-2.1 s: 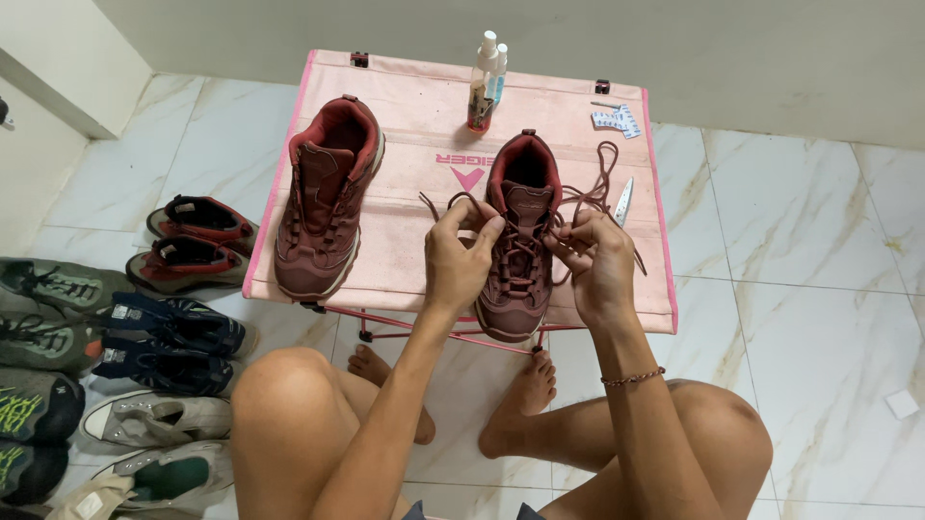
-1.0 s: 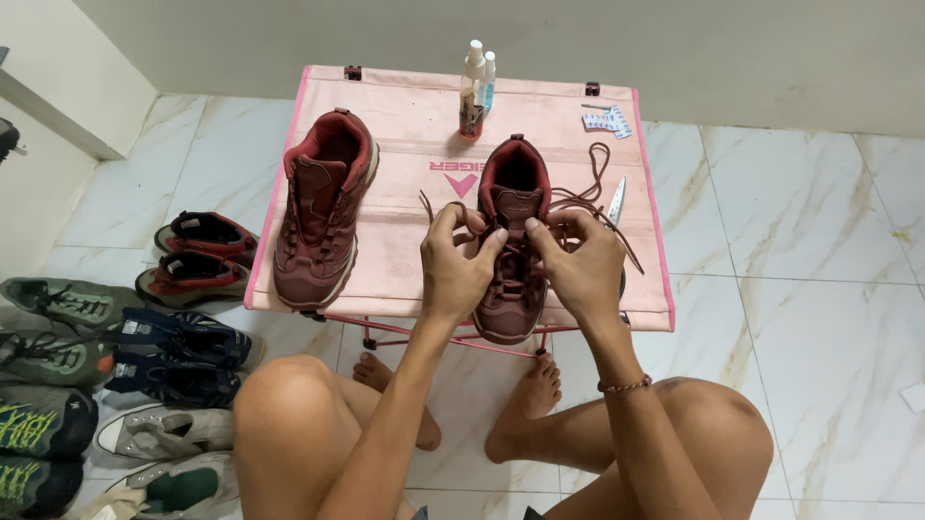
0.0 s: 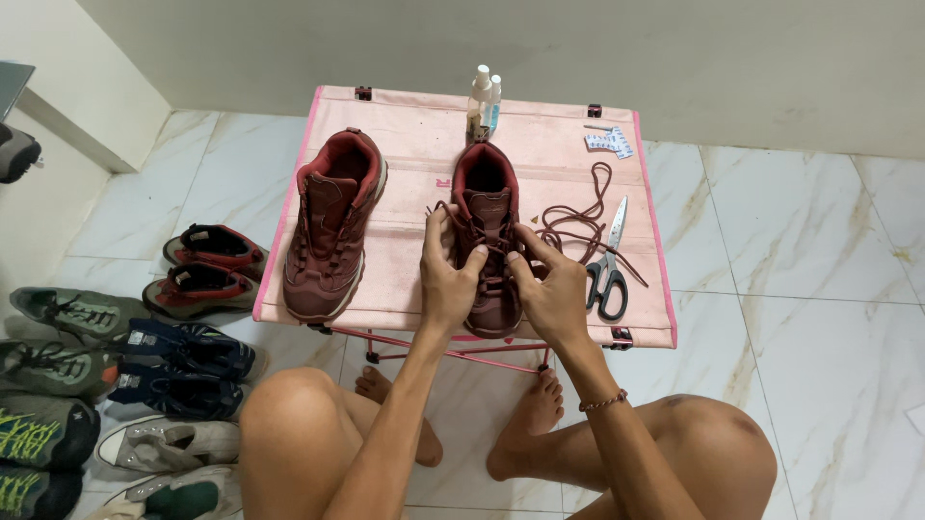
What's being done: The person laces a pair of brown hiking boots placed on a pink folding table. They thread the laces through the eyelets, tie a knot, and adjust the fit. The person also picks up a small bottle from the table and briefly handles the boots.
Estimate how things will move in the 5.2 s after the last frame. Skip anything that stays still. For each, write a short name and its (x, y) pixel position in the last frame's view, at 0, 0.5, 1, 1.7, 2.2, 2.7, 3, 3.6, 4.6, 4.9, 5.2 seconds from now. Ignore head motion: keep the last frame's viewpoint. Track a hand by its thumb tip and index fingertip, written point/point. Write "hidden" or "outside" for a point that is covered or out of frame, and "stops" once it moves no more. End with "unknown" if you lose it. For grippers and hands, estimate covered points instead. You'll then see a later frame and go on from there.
maroon shoelace threaded in a boot: (491, 250) (500, 250) (500, 237) (524, 245) (543, 264) (527, 245) (515, 251) (503, 254) (510, 256) stops
left hand: (486, 246)/(464, 208) (486, 249)/(470, 203) (493, 235)/(507, 228) (518, 286)/(529, 233) (531, 280)/(534, 270) (480, 244)/(489, 243) (475, 260)/(477, 251) (501, 249)/(510, 252) (509, 262)/(514, 263) stops
right hand: (516, 254)/(517, 221) (555, 236)/(552, 214) (526, 250)/(518, 226) (556, 236)/(544, 219) (625, 215)/(607, 204) (653, 208)/(622, 212) (595, 213)/(566, 223) (521, 242)/(501, 286) (538, 223)/(532, 217) stops

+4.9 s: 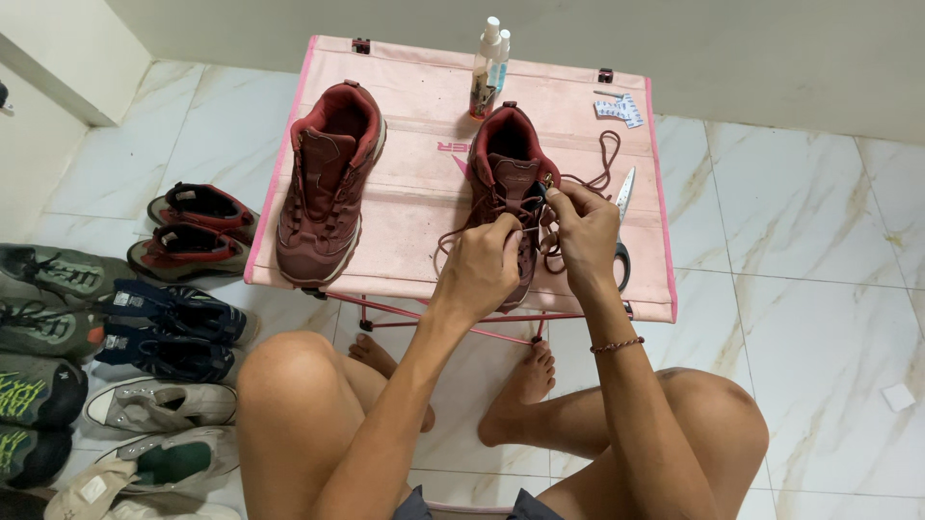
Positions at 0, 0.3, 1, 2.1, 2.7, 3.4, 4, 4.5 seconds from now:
maroon shoelace threaded in a boot: (523, 224) (519, 222) (522, 218) (537, 206) (534, 208) (531, 209) (521, 209) (530, 211)
left hand: (517, 234)/(523, 235) (515, 235)/(521, 237) (506, 207)/(517, 205) (524, 184)/(527, 191) (525, 186)/(532, 191) (492, 201)/(505, 181) (492, 202)/(510, 182) (483, 198)/(501, 189)
right hand: (548, 194)/(541, 189) (548, 193)/(541, 187) (558, 191)/(546, 179) (546, 183)/(541, 180) (544, 182)/(541, 178) (599, 200)/(597, 203) (540, 192)/(539, 183) (621, 213)/(610, 218)

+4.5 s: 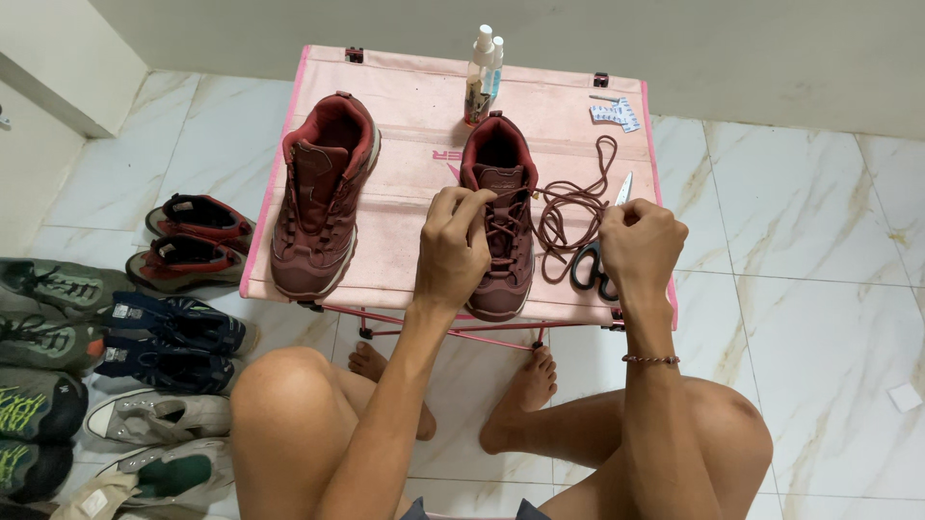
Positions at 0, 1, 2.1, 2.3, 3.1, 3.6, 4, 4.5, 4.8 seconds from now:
maroon shoelace threaded in a boot: (526, 218) (512, 227) (511, 232) (502, 228) (510, 232) (484, 217) (471, 205) (464, 204) (469, 199)
left hand: (477, 208)/(495, 198) (494, 219)/(493, 185) (492, 219)/(489, 250) (438, 185)/(449, 217) (470, 175)/(455, 185) (462, 182)/(469, 190) (454, 189)/(461, 190) (456, 183)/(459, 181) (376, 188)/(392, 185)
right hand: (617, 219)/(606, 224) (522, 229)/(527, 222) (609, 199)/(592, 213) (550, 236)/(544, 252) (556, 208)/(549, 209) (487, 184)/(487, 185) (479, 183)/(482, 186) (472, 183)/(474, 186) (486, 193)/(484, 187)

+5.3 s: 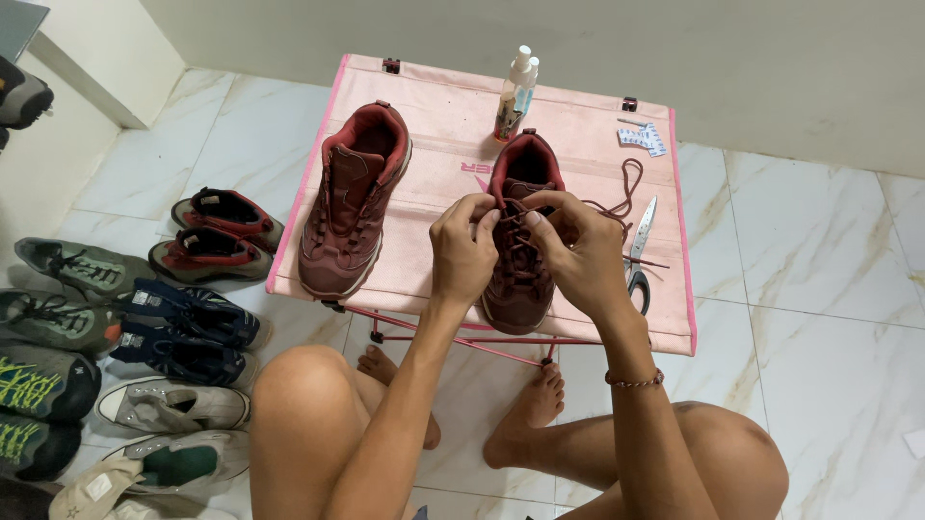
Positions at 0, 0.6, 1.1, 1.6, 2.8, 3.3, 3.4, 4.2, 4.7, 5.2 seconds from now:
maroon shoelace threaded in a boot: (516, 228) (515, 228) (510, 217) (518, 226) (526, 232) (525, 232) (525, 234) (525, 237) stops
left hand: (495, 209)/(497, 201) (468, 203)/(472, 209) (427, 171)/(435, 176) (494, 206)/(492, 206) (486, 194)/(486, 197) (453, 214)/(423, 201) (457, 215)/(430, 186) (491, 235)/(500, 234) (536, 249)/(533, 248) (536, 248)/(532, 244)
right hand: (532, 215)/(524, 200) (539, 222)/(535, 193) (529, 224)/(532, 199) (535, 234)/(538, 216) (583, 208)/(584, 210) (591, 227)/(613, 213) (599, 230)/(627, 221) (562, 243)/(557, 249) (537, 246)/(533, 239) (536, 241)/(528, 243)

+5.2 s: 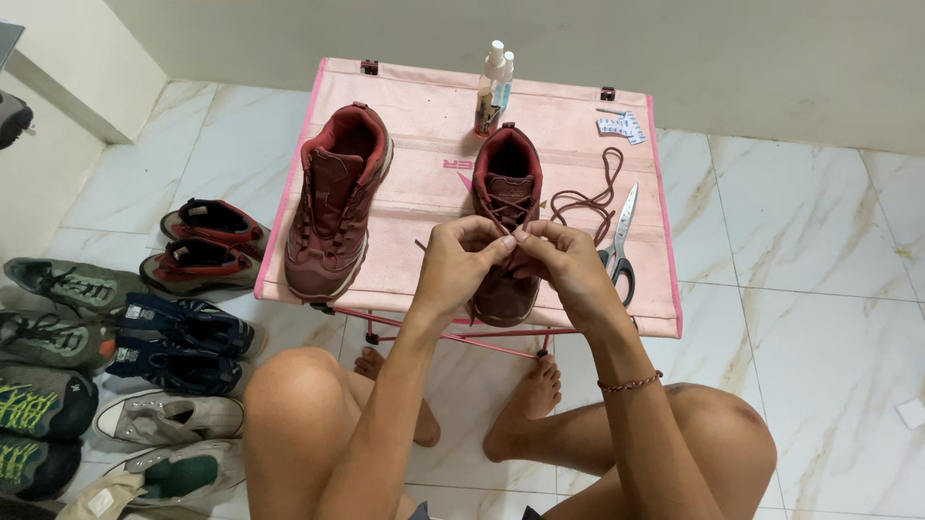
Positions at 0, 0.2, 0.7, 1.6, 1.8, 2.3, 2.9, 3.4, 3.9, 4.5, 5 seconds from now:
maroon shoelace threaded in a boot: (510, 233) (512, 231) (518, 235) (515, 237) (514, 233) (508, 233) (504, 220) (509, 217) stops
left hand: (517, 241)/(514, 237) (523, 240)/(515, 237) (518, 219)/(510, 194) (495, 241)/(501, 235) (497, 244)/(507, 204) (455, 239)/(455, 229) (454, 209)/(454, 214) (455, 213)/(466, 189) (482, 204)/(483, 205) (498, 193)/(508, 201) (513, 190)/(506, 190)
right hand: (517, 233)/(510, 237) (520, 233)/(515, 235) (517, 246)/(514, 245) (532, 235)/(528, 240) (534, 233)/(528, 236) (528, 233)/(520, 233) (546, 224)/(541, 231) (566, 224)/(554, 207) (551, 206)/(551, 216) (579, 195)/(567, 220) (527, 202)/(524, 196)

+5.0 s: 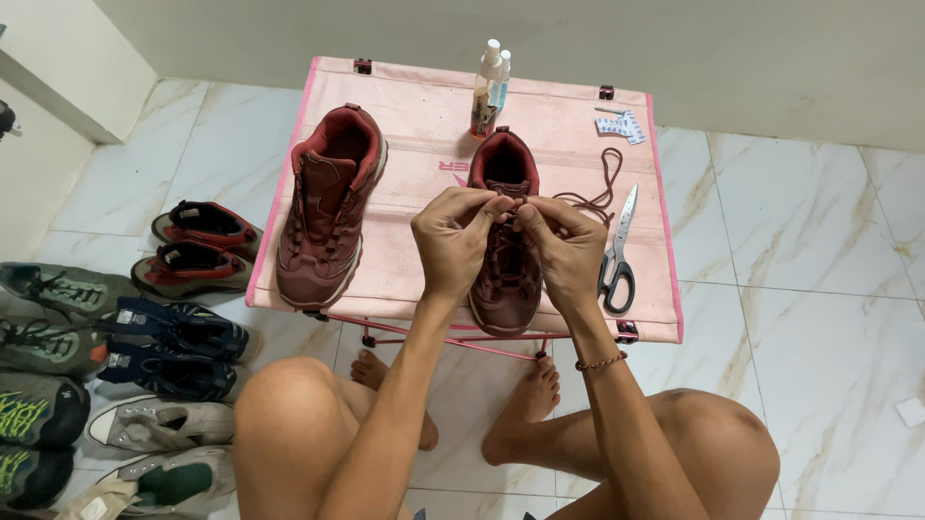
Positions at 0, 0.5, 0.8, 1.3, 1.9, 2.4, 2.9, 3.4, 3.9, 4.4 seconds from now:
left hand: (510, 195)/(502, 195) (502, 207)/(499, 196) (503, 197)/(486, 205) (509, 206)/(516, 205) (508, 211)/(476, 205) (519, 223)/(514, 213) (502, 223)/(504, 175) (511, 236)/(477, 195) (475, 205)/(454, 206) (461, 205)/(439, 205)
right hand: (524, 206)/(522, 200) (524, 206)/(525, 190) (519, 208)/(524, 192) (517, 205)/(519, 195) (515, 210)/(509, 205) (524, 200)/(516, 199) (513, 220)/(515, 211) (518, 217)/(518, 211) (540, 209)/(539, 206) (549, 213)/(542, 217)

